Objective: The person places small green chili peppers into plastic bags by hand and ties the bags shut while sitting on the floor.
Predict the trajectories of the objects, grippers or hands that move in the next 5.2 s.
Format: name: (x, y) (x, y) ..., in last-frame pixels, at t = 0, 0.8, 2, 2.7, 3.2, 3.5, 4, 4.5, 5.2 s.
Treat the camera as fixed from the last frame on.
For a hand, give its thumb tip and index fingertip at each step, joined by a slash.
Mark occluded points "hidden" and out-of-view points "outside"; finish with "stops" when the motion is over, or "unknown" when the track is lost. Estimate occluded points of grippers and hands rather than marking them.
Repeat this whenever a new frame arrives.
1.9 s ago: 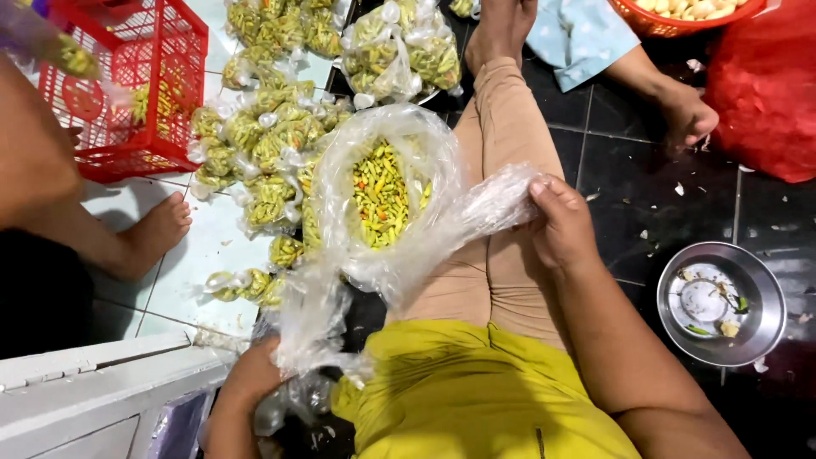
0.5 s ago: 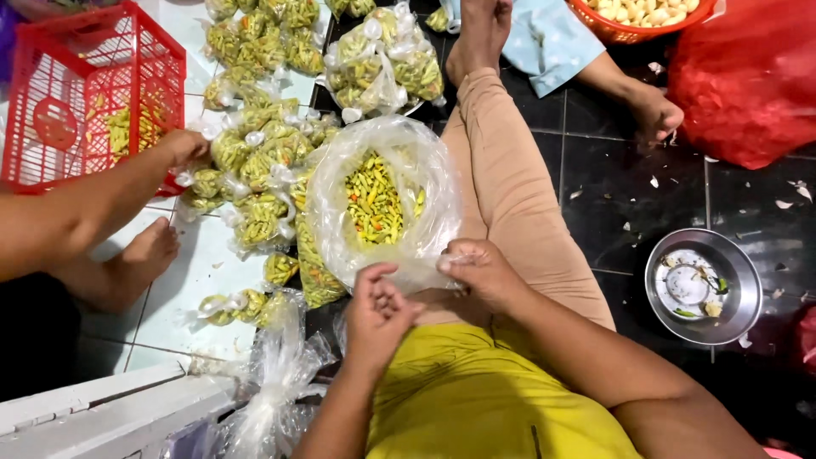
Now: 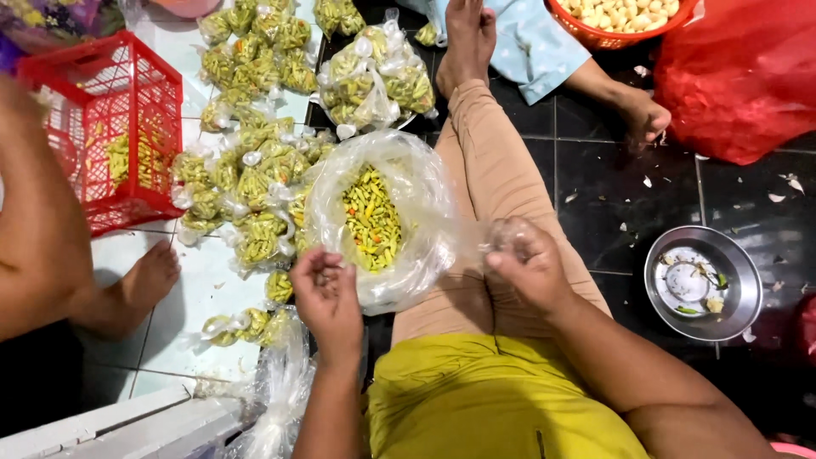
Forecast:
small clear plastic bag: (453, 242) (427, 286) (411, 297) (425, 323) (388, 288) (413, 290) (402, 281) (405, 277) (338, 263)
left hand: (358, 268)/(330, 248) (450, 306)/(429, 293) (394, 293)/(398, 288) (399, 301)/(401, 326) (365, 287)/(374, 301) (432, 317)/(404, 306) (391, 296)/(383, 277) (395, 285)/(391, 286) (364, 271)/(328, 233)
right hand: (485, 252)/(503, 261) (431, 281)/(435, 304) (428, 291)/(434, 286) (443, 314)/(451, 317) (415, 310)/(408, 281) (422, 284)/(431, 281) (423, 284)/(436, 282) (420, 284)/(423, 269) (375, 214)/(379, 223)

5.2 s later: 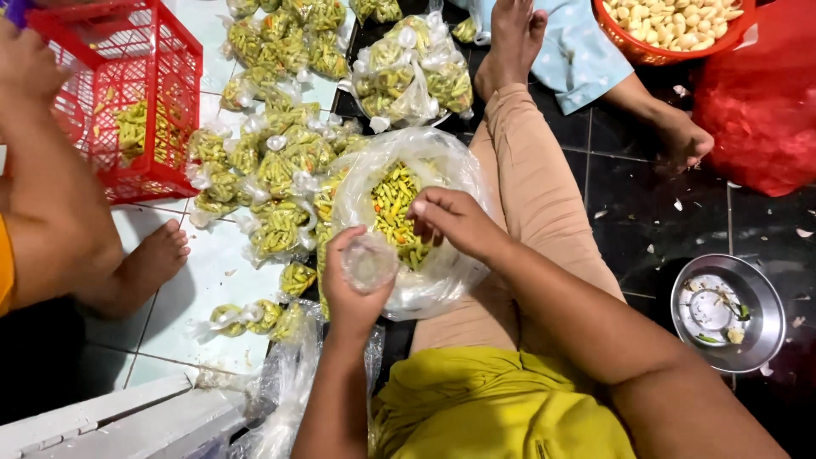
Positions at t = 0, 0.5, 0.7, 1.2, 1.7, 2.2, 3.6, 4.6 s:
small clear plastic bag: (369, 263) (342, 257) (349, 244) (366, 234) (380, 231) (366, 239) (375, 237) (379, 234)
handful of green chili peppers: hidden hidden hidden (409, 181) (378, 209) (365, 242) hidden hidden
left hand: (393, 273)/(362, 231) (381, 261)/(342, 228) (387, 250)/(347, 221) (390, 244)/(360, 215) (410, 229)/(378, 217) (393, 239)/(349, 208) (366, 222)/(367, 222) (363, 238)/(361, 237)
right hand: (411, 215)/(411, 225) (408, 268)/(400, 247) (415, 285)/(407, 267) (402, 205)/(393, 189) (380, 218)/(370, 214) (413, 248)/(400, 230) (377, 222)/(369, 217) (386, 211)/(390, 207)

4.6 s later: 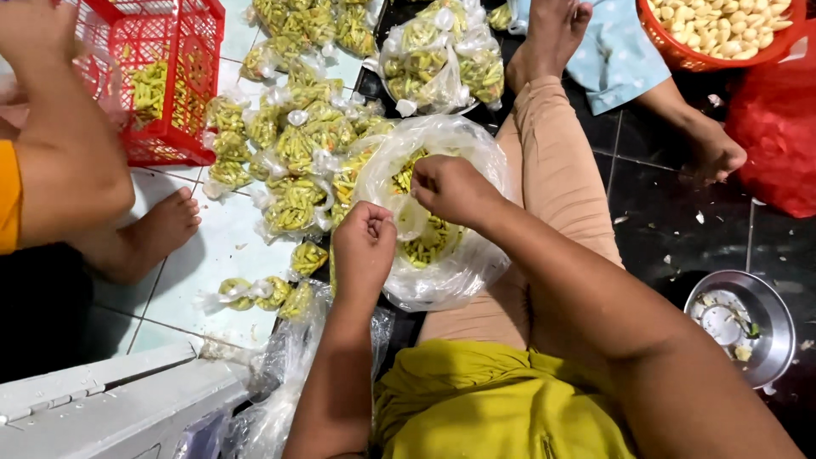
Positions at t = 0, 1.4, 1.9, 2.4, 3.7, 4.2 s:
small clear plastic bag: (407, 219) (385, 227) (407, 228) (413, 221) (411, 216) (406, 217)
handful of green chili peppers: hidden hidden (435, 169) (417, 192) hidden hidden
left hand: (390, 222)/(388, 220) (363, 205)/(363, 207) (393, 210)/(392, 212) (397, 208)/(401, 201) (399, 222)/(395, 207) (384, 206)/(389, 206)
right hand: (415, 195)/(419, 191) (424, 273)/(421, 239) (438, 191)/(429, 183) (424, 208)/(417, 196) (424, 185)/(429, 189) (434, 166)/(424, 158)

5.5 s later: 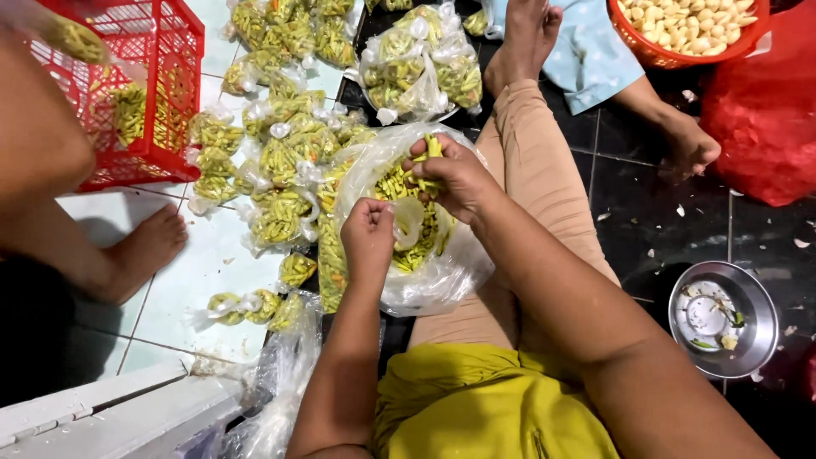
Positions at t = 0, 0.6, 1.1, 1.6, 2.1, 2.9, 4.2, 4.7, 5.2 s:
small clear plastic bag: (405, 223) (404, 219) (394, 216) (405, 205) (423, 231) (536, 316) (503, 332) (471, 277) (482, 270)
handful of green chili peppers: (428, 159) (400, 188) hidden hidden hidden hidden hidden hidden hidden
left hand: (388, 212)/(390, 212) (380, 206)/(383, 205) (372, 204)/(372, 200) (436, 251)/(426, 227) (452, 269)/(431, 248) (546, 347)/(544, 356) (515, 298)/(516, 303) (484, 273)/(490, 256) (492, 302)/(486, 311)
right hand: (416, 171)/(417, 150) (405, 187)/(397, 167) (406, 203)/(409, 207) (422, 175)/(424, 175) (451, 218)/(446, 191) (647, 228)/(634, 234) (501, 306)/(500, 315) (480, 294)/(494, 285) (494, 288)/(502, 292)

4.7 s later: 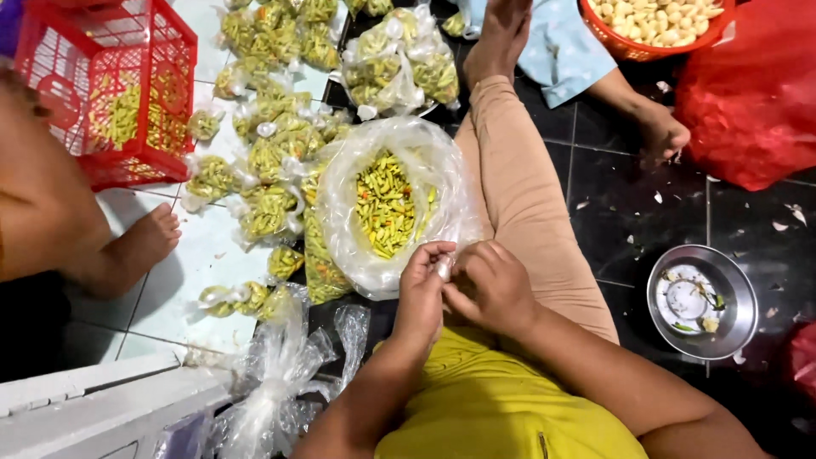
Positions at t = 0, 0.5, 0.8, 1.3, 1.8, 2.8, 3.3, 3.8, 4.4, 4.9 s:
bundle of empty clear plastic bags: (268, 393) (268, 393) (268, 393) (286, 366) (324, 349) (301, 364) stops
small clear plastic bag: (445, 270) (453, 263) (395, 269) (298, 256) (213, 244) stops
small clear plastic bag: hidden hidden hidden hidden hidden (449, 296) (437, 265) (450, 305) (431, 269) (444, 278)
left hand: (449, 261)/(454, 245) (459, 289)/(454, 299) (366, 270)/(360, 265) (279, 326)/(265, 333) (336, 333)/(341, 332) (456, 322)/(446, 296) (430, 308)/(426, 305) (431, 299)/(436, 309) (419, 269)/(424, 274) (436, 280)/(441, 288)
right hand: (443, 279)/(455, 270) (459, 275)/(466, 278) (459, 280)/(456, 272) (460, 268)/(459, 267) (402, 317)/(391, 282) (456, 312)/(478, 309) (462, 304)/(476, 302) (468, 308)/(466, 312) (454, 288)/(453, 263) (465, 278)/(465, 274)

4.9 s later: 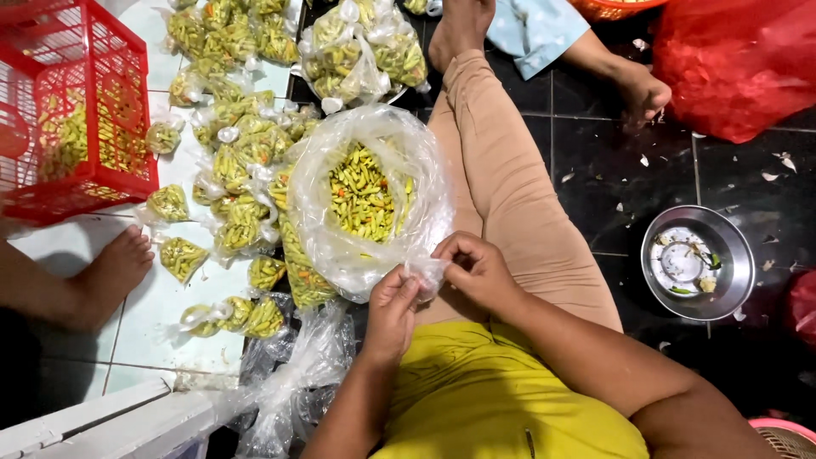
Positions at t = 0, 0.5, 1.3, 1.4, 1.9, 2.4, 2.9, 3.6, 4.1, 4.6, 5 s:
small clear plastic bag: (422, 273) (430, 279) (416, 269) (417, 271) (400, 250) (379, 248) (297, 231) (324, 218) (352, 217) stops
handful of green chili peppers: hidden hidden hidden hidden hidden hidden hidden hidden (333, 167) (351, 209) (353, 210)
left hand: (414, 276)/(419, 283) (431, 287)/(427, 284) (395, 276)/(390, 277) (399, 279)/(392, 274) (401, 280)/(391, 268) (411, 307)/(359, 218) (359, 234)/(283, 199) (364, 223)/(315, 199) (388, 221)/(344, 196) (375, 219)/(339, 191) (377, 221)/(336, 184)
right hand: (444, 270)/(443, 266) (441, 269)/(447, 267) (437, 277)/(444, 262) (440, 276)/(444, 265) (432, 268)/(437, 261) (414, 241)/(413, 234) (372, 197)/(368, 193) (378, 234)/(369, 220) (339, 189)/(331, 179) (378, 171)/(372, 170) (374, 208)/(365, 190)

